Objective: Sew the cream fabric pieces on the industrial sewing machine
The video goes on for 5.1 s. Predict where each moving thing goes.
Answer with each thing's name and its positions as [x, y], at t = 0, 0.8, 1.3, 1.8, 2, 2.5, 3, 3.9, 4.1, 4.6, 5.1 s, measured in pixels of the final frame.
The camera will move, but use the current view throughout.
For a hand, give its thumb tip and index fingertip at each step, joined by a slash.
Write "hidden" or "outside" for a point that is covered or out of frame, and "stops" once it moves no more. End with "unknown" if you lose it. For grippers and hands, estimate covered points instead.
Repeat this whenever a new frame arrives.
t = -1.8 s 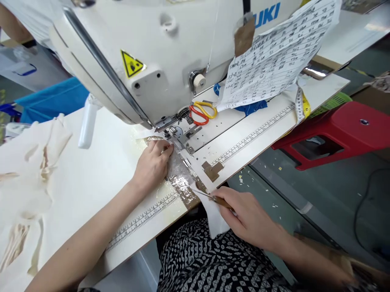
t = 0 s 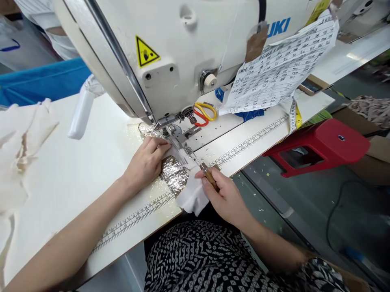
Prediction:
wooden-handled awl: [205, 170] [187, 161] [185, 157] [172, 170] [152, 199] [179, 151] [179, 151] [179, 151] [179, 151] [179, 150] [179, 148]
cream fabric piece: [191, 185] [180, 182] [180, 182] [172, 176] [165, 169] [171, 166] stops
left hand: [160, 151]/[175, 146] [158, 148]/[169, 142] [161, 151]/[170, 145] [166, 149]/[171, 143] [166, 144]/[167, 144] [166, 140]/[165, 143] stops
right hand: [204, 179]/[196, 179] [187, 169]/[179, 167] [185, 164]/[179, 164] [177, 175]/[166, 171] [167, 196]/[151, 191] [187, 158]/[183, 154] [186, 158]/[181, 155] [186, 158]/[180, 154] [185, 157]/[180, 153] stops

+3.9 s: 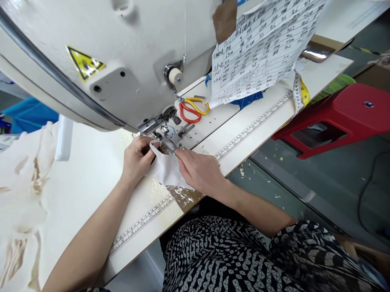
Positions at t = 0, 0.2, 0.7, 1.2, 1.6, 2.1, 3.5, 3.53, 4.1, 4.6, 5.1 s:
wooden-handled awl: [173, 153] [173, 154] [173, 152] [173, 151] [173, 151] [173, 151] [200, 186] [200, 185] [194, 174] [188, 173] [178, 165]
cream fabric piece: [167, 169] [167, 169] [167, 169] [166, 168] [166, 169] [166, 168] [183, 182] [183, 182] [184, 181] [181, 174] [174, 168]
left hand: [158, 144]/[158, 146] [158, 144]/[157, 146] [156, 146]/[155, 147] [156, 145]/[156, 146] [157, 147]/[156, 146] [158, 145]/[153, 148] [165, 163]/[171, 148] [165, 163]/[170, 147] [169, 166]/[169, 147] [171, 170]/[172, 153] [164, 160]/[164, 146]
right hand: [181, 159]/[176, 156] [180, 159]/[176, 155] [179, 159]/[174, 152] [181, 158]/[175, 152] [183, 159]/[174, 151] [180, 158]/[176, 154] [207, 189]/[197, 184] [207, 188]/[197, 184] [200, 178]/[193, 175] [193, 176]/[189, 173] [185, 169]/[181, 167]

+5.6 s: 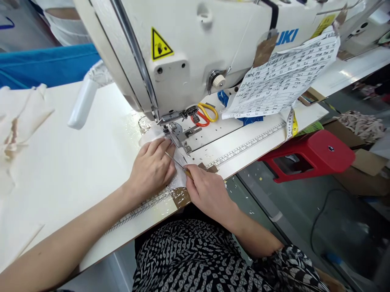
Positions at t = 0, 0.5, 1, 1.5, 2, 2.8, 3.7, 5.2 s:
wooden-handled awl: [186, 171] [211, 171] [215, 170] [216, 170] [207, 174] [177, 153] [165, 177] [56, 146]
cream fabric piece: [174, 162] [157, 138] [154, 134] [150, 132] [145, 127] [142, 122] [137, 120] [137, 120]
cream fabric piece: hidden hidden hidden hidden hidden hidden outside [50, 197]
left hand: [172, 159]/[174, 145] [177, 161]/[176, 145] [178, 163]/[177, 148] [177, 163]/[178, 148] [176, 160]/[175, 144] [168, 153]/[170, 142] [138, 187]/[143, 173] [10, 155]/[10, 138]
right hand: [190, 177]/[184, 171] [215, 175]/[208, 171] [216, 174]/[210, 172] [216, 173]/[210, 170] [204, 175]/[196, 167] [175, 164]/[170, 156] [171, 188]/[162, 173] [46, 156]/[47, 158]

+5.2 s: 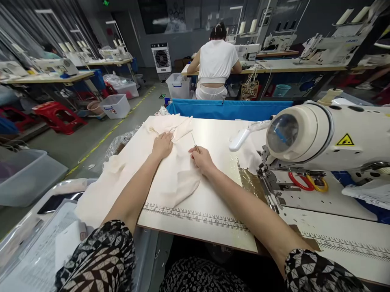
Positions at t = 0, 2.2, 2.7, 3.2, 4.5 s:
wooden-handled awl: [196, 148] hidden hidden outside outside
cream fabric piece: [178, 172] hidden [223, 203] [284, 254] [308, 251]
left hand: [172, 141]/[174, 134] [189, 130]/[187, 124] [209, 195]/[212, 186] [243, 226]/[243, 195] [266, 200]/[262, 182]

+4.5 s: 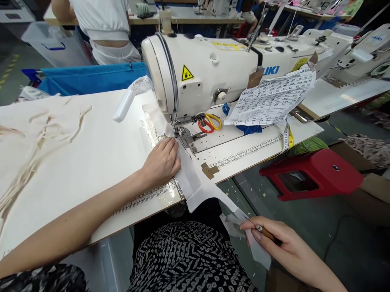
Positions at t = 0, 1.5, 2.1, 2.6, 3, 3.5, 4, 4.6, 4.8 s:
wooden-handled awl: [260, 229] [236, 210] [223, 193] [214, 180] [208, 172] [207, 180] [205, 178] [203, 179] [201, 179]
cream fabric piece: [196, 182] [192, 172] [191, 163] [191, 158] [194, 163] [191, 174] [188, 169] [187, 165] [186, 164]
left hand: [180, 157]/[177, 142] [182, 154]/[181, 144] [181, 154]/[181, 143] [181, 154]/[182, 144] [177, 149]/[182, 143] [177, 152]/[180, 143] [174, 147]/[179, 139] [179, 155]/[183, 144] [180, 154]/[183, 144]
right hand: [251, 227]/[241, 230] [232, 211]/[219, 212] [219, 194]/[207, 194] [213, 181]/[202, 179] [204, 175]/[197, 174] [199, 181]/[194, 183] [199, 179]/[191, 180] [196, 180]/[189, 180] [195, 180]/[188, 179]

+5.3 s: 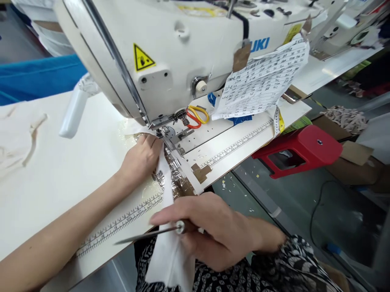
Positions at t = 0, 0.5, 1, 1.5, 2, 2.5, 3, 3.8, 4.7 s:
wooden-handled awl: [180, 227] [187, 175] [159, 190] [175, 154] [180, 152] [181, 152] [179, 152] [213, 213] [211, 190]
cream fabric piece: [168, 199] [183, 183] [165, 178] [173, 175] [172, 172] [171, 173] [172, 173] [196, 192] [191, 197]
left hand: [157, 147]/[161, 145] [160, 145]/[158, 146] [159, 145]/[160, 144] [159, 144]/[159, 143] [159, 145]/[160, 142] [160, 143]/[157, 144] [160, 148]/[164, 145] [161, 158]/[169, 148] [154, 156]/[165, 145]
right hand: [181, 238]/[148, 227] [189, 179]/[184, 174] [165, 197]/[153, 191] [180, 162]/[175, 157] [179, 160]/[174, 155] [178, 159]/[174, 155] [181, 161]/[177, 153] [219, 213]/[204, 214] [203, 198]/[198, 199]

